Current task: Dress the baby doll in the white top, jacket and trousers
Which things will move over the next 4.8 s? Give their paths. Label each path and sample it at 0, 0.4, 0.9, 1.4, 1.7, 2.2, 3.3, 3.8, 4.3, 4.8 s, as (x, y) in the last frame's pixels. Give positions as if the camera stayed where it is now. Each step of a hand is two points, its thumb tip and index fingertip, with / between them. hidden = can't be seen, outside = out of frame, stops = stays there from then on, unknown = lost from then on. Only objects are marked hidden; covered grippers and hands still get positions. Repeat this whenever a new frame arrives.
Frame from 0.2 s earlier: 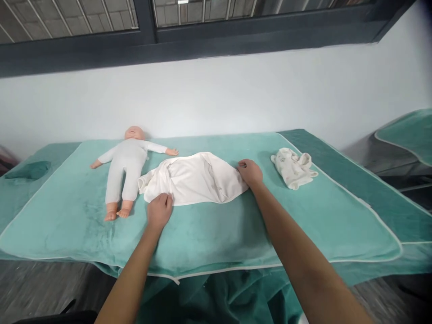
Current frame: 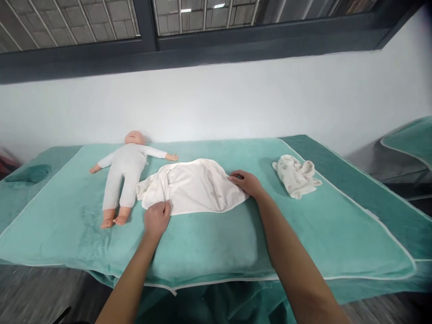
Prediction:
right hand: (229, 178)/(230, 178) (236, 170)/(238, 174) (239, 171)/(237, 169) (230, 176)/(227, 176) (228, 181)/(232, 181) (231, 178)/(235, 181) (234, 186)/(234, 183) (241, 183)/(245, 184) (247, 175)/(250, 164) (239, 167)/(238, 164)

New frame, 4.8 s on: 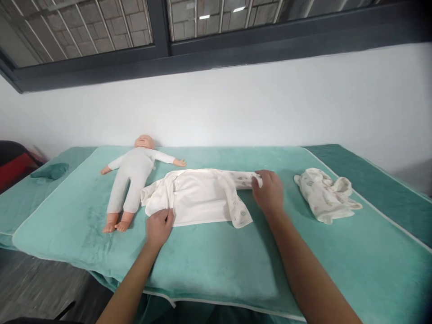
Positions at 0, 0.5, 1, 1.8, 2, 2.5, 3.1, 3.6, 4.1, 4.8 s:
baby doll: (136, 167) (136, 167) (136, 167) (136, 167) (136, 167) (136, 167) (136, 167) (136, 167) (135, 169) (153, 172)
white patterned baby jacket: (200, 197) (201, 197) (203, 197) (202, 199) (204, 199) (201, 200) (198, 199) (196, 206) stops
left hand: (170, 211)/(168, 222) (170, 211)/(168, 222) (177, 217)/(176, 223) (244, 229)/(240, 229) (249, 233)/(253, 219) (244, 232)/(240, 230) (239, 226)/(237, 226) (121, 206)/(121, 199) (123, 175)/(132, 179) (141, 181)/(148, 177)
right hand: (252, 179)/(251, 175) (243, 178)/(244, 175) (238, 176)/(239, 172) (239, 177)/(240, 175) (241, 177)/(240, 173) (224, 174)/(227, 176) (223, 171)/(224, 172) (209, 166)/(205, 163) (143, 147)/(150, 147) (161, 140)/(171, 134)

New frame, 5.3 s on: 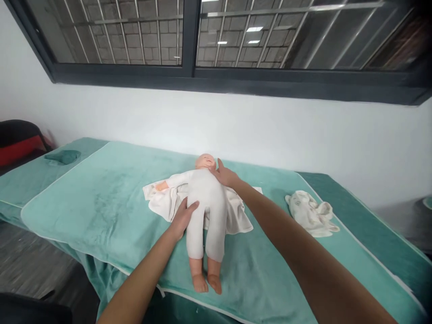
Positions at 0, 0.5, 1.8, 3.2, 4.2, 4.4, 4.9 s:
white patterned baby jacket: (229, 212) (229, 212) (191, 192) (200, 180) (196, 193) (194, 195) (193, 191)
left hand: (200, 201)/(197, 196) (194, 202)/(195, 198) (191, 172)/(191, 175) (224, 190)/(228, 188) (162, 196)/(161, 184) (158, 187)/(160, 177) (148, 182)/(150, 178)

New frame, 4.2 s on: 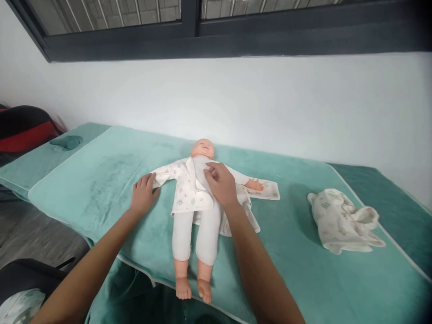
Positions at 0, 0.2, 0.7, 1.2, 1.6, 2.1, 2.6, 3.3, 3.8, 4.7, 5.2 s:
white patterned baby jacket: (189, 187) (187, 190) (187, 188) (187, 189) (188, 188) (191, 186) (189, 187) (189, 182) (190, 187) (184, 186) (185, 176)
left hand: (157, 187)/(156, 174) (153, 177)/(156, 166) (144, 172)/(147, 167) (135, 171)/(139, 165) (145, 169)/(145, 166) (145, 167)/(145, 166) (146, 168)/(146, 167) (140, 173)/(144, 167) (140, 174)/(144, 167) (137, 175)/(137, 167) (234, 180)/(247, 170)
right hand: (208, 170)/(207, 165) (185, 165)/(193, 165) (200, 162)/(204, 170) (193, 168)/(189, 160) (199, 160)/(200, 158) (206, 159)/(205, 155) (203, 186)/(199, 174) (177, 211)/(179, 214) (258, 180)/(255, 176) (243, 179)/(246, 179) (235, 183)/(238, 188)

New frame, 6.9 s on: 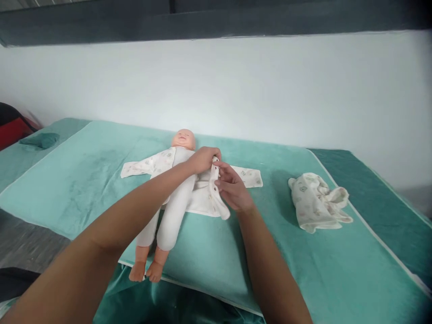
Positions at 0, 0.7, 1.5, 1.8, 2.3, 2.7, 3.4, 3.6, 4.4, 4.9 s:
baby doll: (175, 176) (176, 181) (176, 181) (176, 181) (176, 181) (175, 179) (173, 179) (174, 177) (169, 169) (165, 164)
white patterned baby jacket: (206, 189) (188, 174) (183, 183) (184, 183) (183, 182) (178, 176) (171, 177) (172, 175) (168, 160) (168, 160)
left hand: (213, 163)/(218, 163) (187, 153)/(189, 152) (177, 153)/(176, 155) (184, 157)/(179, 157) (177, 153)/(174, 153) (158, 183)/(156, 178) (154, 175)/(156, 174) (154, 169)/(158, 170) unknown
right hand: (213, 181)/(214, 164) (186, 206)/(184, 192) (205, 179)/(206, 186) (207, 179)/(206, 179) (210, 175)/(210, 179) (187, 196)/(195, 208) (195, 180)/(198, 187) (195, 176)/(196, 177) (199, 194)/(203, 181) unknown

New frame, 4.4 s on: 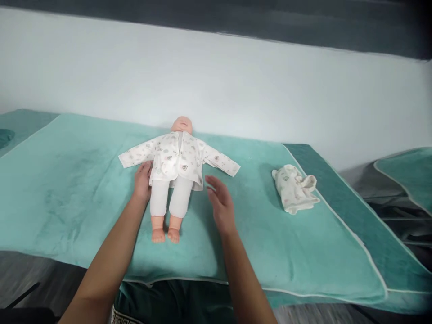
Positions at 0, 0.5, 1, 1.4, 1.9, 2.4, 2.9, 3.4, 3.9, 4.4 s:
white patterned baby trousers: (295, 189) (295, 189) (295, 189) (295, 189) (295, 189) (292, 188) (188, 213) (192, 193) (161, 270) (145, 277)

